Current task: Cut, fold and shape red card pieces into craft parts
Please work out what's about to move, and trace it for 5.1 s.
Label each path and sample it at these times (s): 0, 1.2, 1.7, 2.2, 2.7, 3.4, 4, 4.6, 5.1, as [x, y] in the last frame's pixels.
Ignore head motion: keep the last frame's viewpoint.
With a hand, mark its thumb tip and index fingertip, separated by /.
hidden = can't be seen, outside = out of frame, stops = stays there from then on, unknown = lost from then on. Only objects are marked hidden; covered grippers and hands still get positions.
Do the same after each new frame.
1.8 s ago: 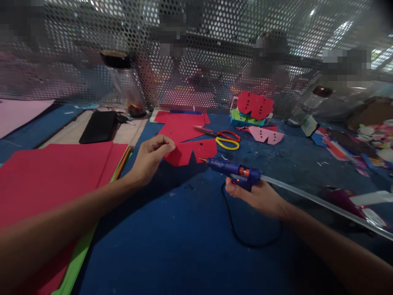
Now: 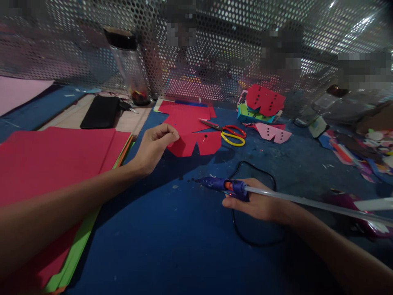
blue hot glue gun with glue stick: [225, 186] [241, 167] [240, 167] [239, 168] [240, 169] [238, 170] stops
right hand: [222, 201]/[235, 204] [232, 177]/[245, 182] [232, 178]/[248, 183] [232, 176]/[248, 182] [233, 177]/[249, 183] [231, 177]/[247, 184] stops

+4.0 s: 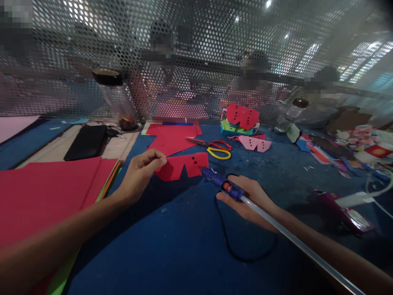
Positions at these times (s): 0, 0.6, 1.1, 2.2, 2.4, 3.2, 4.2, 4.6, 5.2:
blue hot glue gun with glue stick: [223, 184] [223, 185] [223, 186] [230, 178] [229, 180] [206, 205] [206, 205] [218, 191] [224, 182]
right hand: [218, 194]/[234, 197] [218, 195]/[233, 198] [218, 195]/[233, 198] [221, 190]/[227, 194] [218, 195]/[221, 194] [204, 222]/[216, 221] [203, 222]/[220, 221] [213, 208]/[219, 206] [219, 192]/[234, 196]

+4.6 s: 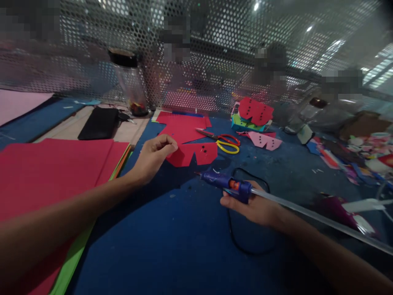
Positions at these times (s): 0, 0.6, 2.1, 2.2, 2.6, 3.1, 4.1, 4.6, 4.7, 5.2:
blue hot glue gun with glue stick: [227, 183] [235, 174] [231, 176] [232, 175] [231, 176] [235, 173] [254, 165] [255, 167] [255, 165] [260, 161]
right hand: [221, 198]/[226, 197] [228, 183]/[243, 189] [226, 186]/[237, 188] [226, 186]/[237, 188] [227, 186]/[238, 188] [229, 183]/[238, 185] [254, 175]/[259, 165] [255, 175]/[259, 168] [256, 173]/[260, 166] [261, 168]/[265, 163]

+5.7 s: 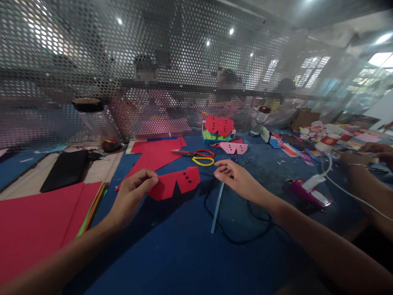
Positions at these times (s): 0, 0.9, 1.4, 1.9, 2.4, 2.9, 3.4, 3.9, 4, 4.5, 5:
right hand: [216, 174]/[215, 166] [193, 188]/[192, 172] [196, 187]/[191, 172] [196, 188]/[192, 175] [197, 187]/[194, 174] [198, 185]/[192, 172] [198, 186]/[192, 178] [196, 187]/[190, 182] stops

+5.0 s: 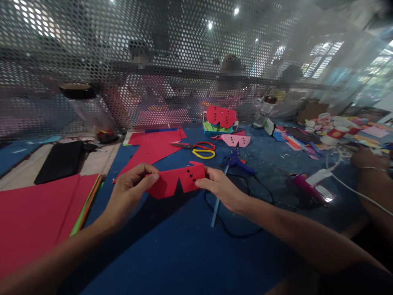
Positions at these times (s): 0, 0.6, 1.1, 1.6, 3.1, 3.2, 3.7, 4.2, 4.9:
red notched card cutout with black dots: [177, 178] [176, 176] [175, 176] [175, 176] [172, 171] [171, 170] [171, 170] [174, 170] [177, 170]
blue hot glue gun with glue stick: [238, 162] [238, 162] [238, 162] [238, 162] hidden hidden [235, 160] [236, 160] [220, 161]
right hand: [195, 183]/[187, 175] [195, 184]/[191, 175] [196, 181]/[193, 177] [197, 182]/[192, 178] [214, 162]/[212, 163] [221, 159]/[219, 159] [240, 164]/[241, 159] [242, 167]/[241, 159] [217, 175]/[215, 170]

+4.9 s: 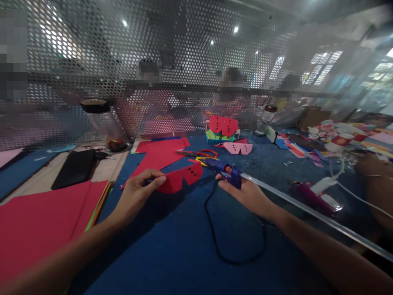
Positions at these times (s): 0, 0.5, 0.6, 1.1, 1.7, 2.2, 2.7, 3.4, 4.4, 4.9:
blue hot glue gun with glue stick: [222, 169] [198, 188] [199, 191] [198, 193] stops
right hand: [220, 183]/[217, 178] [196, 205]/[204, 203] [195, 208]/[205, 206] [196, 208]/[204, 206] [195, 209]/[206, 208] stops

